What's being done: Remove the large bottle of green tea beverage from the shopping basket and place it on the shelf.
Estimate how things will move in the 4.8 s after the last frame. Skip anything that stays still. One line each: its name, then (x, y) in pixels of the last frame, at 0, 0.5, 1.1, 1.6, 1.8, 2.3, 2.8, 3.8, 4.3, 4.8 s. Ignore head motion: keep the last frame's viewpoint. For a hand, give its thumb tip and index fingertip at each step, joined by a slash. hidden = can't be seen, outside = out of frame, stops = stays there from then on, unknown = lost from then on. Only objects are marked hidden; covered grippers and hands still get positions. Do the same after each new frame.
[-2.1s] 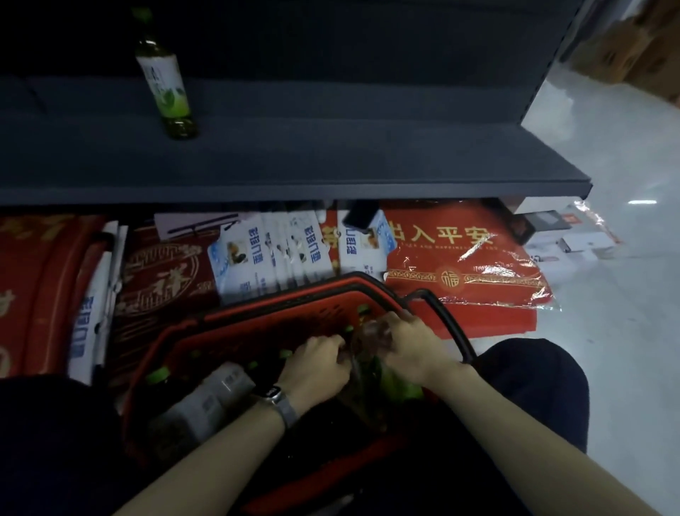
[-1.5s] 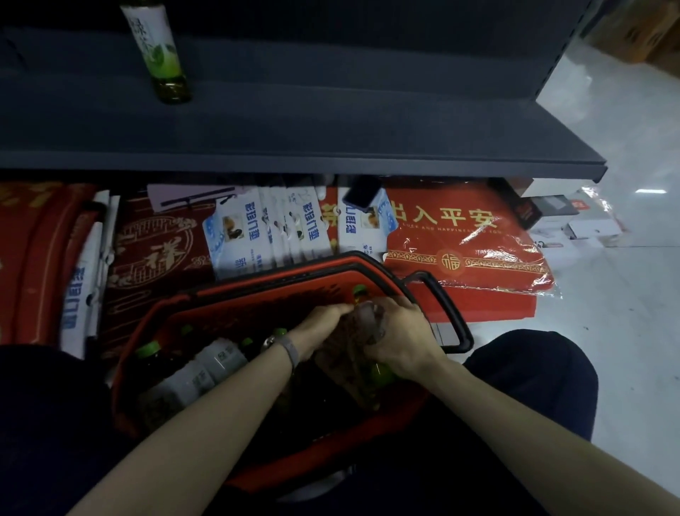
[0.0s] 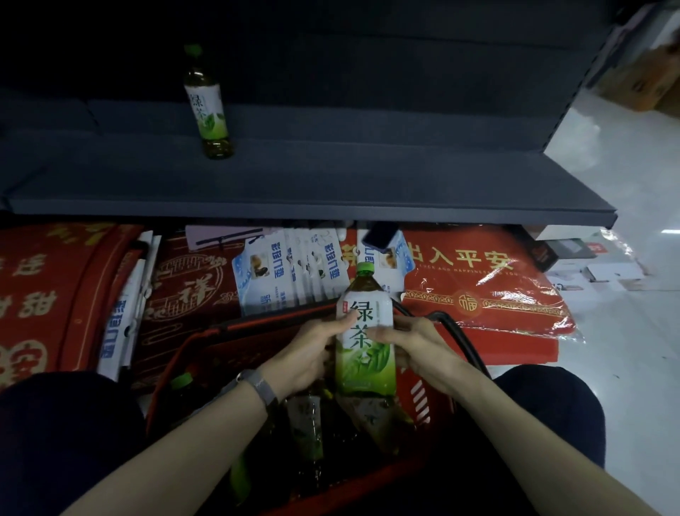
large green tea bottle: (365, 338) (397, 236) outside outside outside outside outside outside outside outside
left hand: (361, 315)/(368, 327) (390, 214)/(395, 218) outside outside outside outside outside outside outside outside
right hand: (365, 336)/(365, 326) (392, 249)/(390, 229) outside outside outside outside outside outside outside outside

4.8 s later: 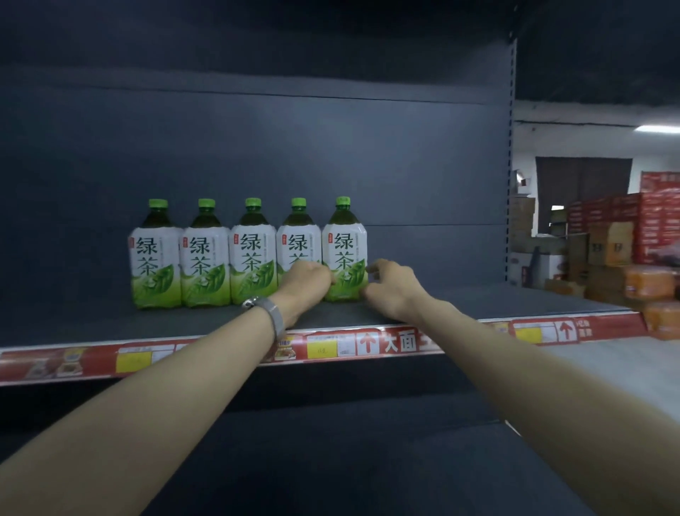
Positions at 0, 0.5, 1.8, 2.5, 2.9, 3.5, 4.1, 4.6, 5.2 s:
large green tea bottle: hidden hidden outside outside outside outside outside (413, 472) (415, 241)
left hand: (333, 278)/(339, 278) (313, 418)/(320, 393) outside outside outside outside outside (401, 497)/(394, 416) (403, 245)/(398, 204)
right hand: (365, 286)/(369, 271) (347, 440)/(337, 399) outside outside outside outside outside (415, 507)/(403, 436) (421, 252)/(417, 222)

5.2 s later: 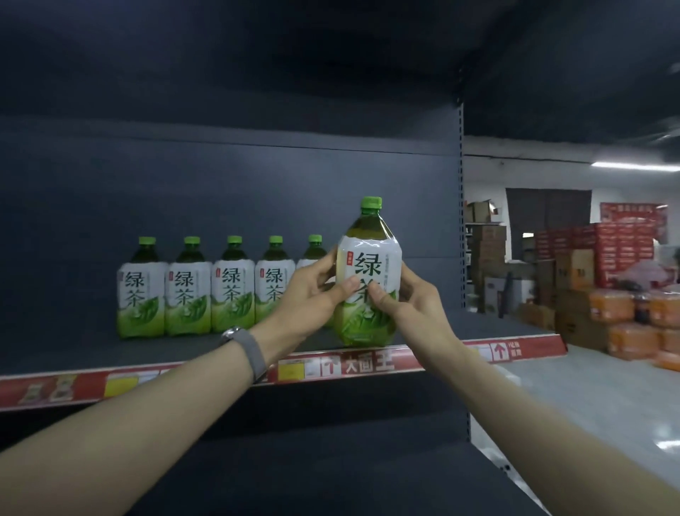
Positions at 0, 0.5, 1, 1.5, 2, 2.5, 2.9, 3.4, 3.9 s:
left hand: (356, 282)/(353, 248) (363, 290)/(365, 269) (363, 287)/(366, 273) (362, 297)/(346, 286) (352, 304)/(343, 299) (350, 313)/(348, 309) (340, 311)/(339, 306) (341, 313)/(344, 303) (337, 311)/(342, 311)
right hand: (370, 288)/(369, 263) (375, 294)/(374, 276) (373, 292)/(374, 277) (374, 294)/(385, 283) (370, 279)/(365, 288) (364, 294)/(361, 294) (352, 299)/(355, 292) (361, 304)/(355, 301) (353, 306)/(354, 301)

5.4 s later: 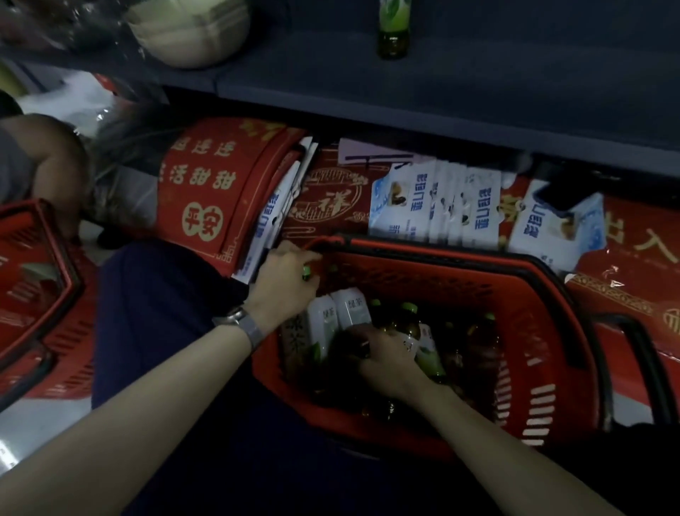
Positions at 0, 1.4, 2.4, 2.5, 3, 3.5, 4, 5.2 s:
large green tea bottle: (313, 328) (382, 305) outside hidden hidden hidden hidden hidden
left hand: (316, 277)/(320, 259) (403, 241)/(389, 227) outside outside unknown
right hand: (347, 356)/(343, 340) (369, 323)/(387, 286) outside outside unknown

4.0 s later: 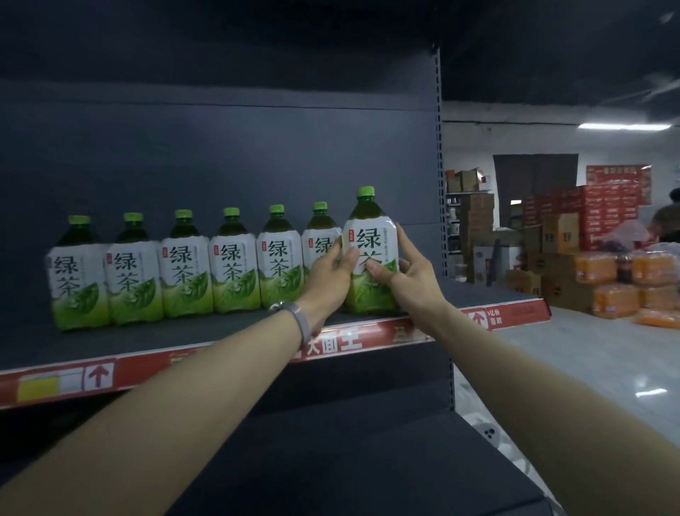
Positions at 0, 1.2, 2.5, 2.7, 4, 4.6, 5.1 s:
large green tea bottle: (372, 256) (368, 254) (353, 261) stops
left hand: (358, 246)/(363, 238) (377, 294)/(384, 279) (313, 304)/(325, 299) (251, 351)/(265, 337) outside outside outside
right hand: (369, 269)/(385, 226) (376, 283)/(387, 256) (360, 290)/(362, 286) (302, 331)/(302, 318) outside outside outside

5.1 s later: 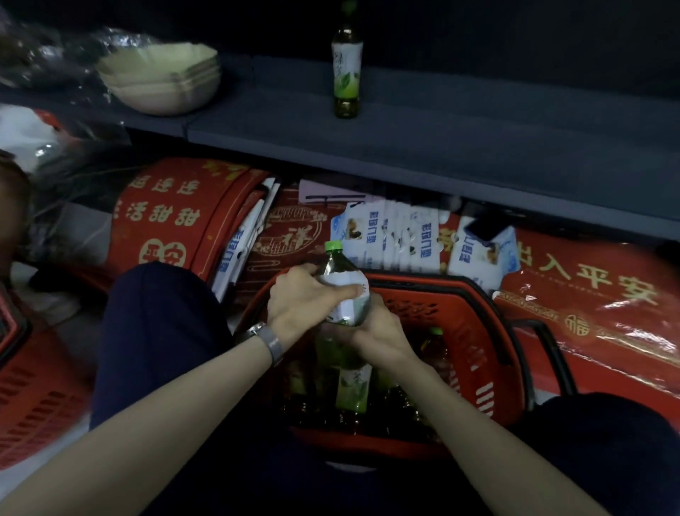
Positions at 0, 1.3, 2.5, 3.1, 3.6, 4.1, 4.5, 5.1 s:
large green tea bottle: (342, 303) outside outside outside outside outside outside outside
left hand: (367, 285)/(331, 286) outside outside outside outside outside outside outside
right hand: (322, 327)/(349, 299) outside outside outside outside outside outside outside

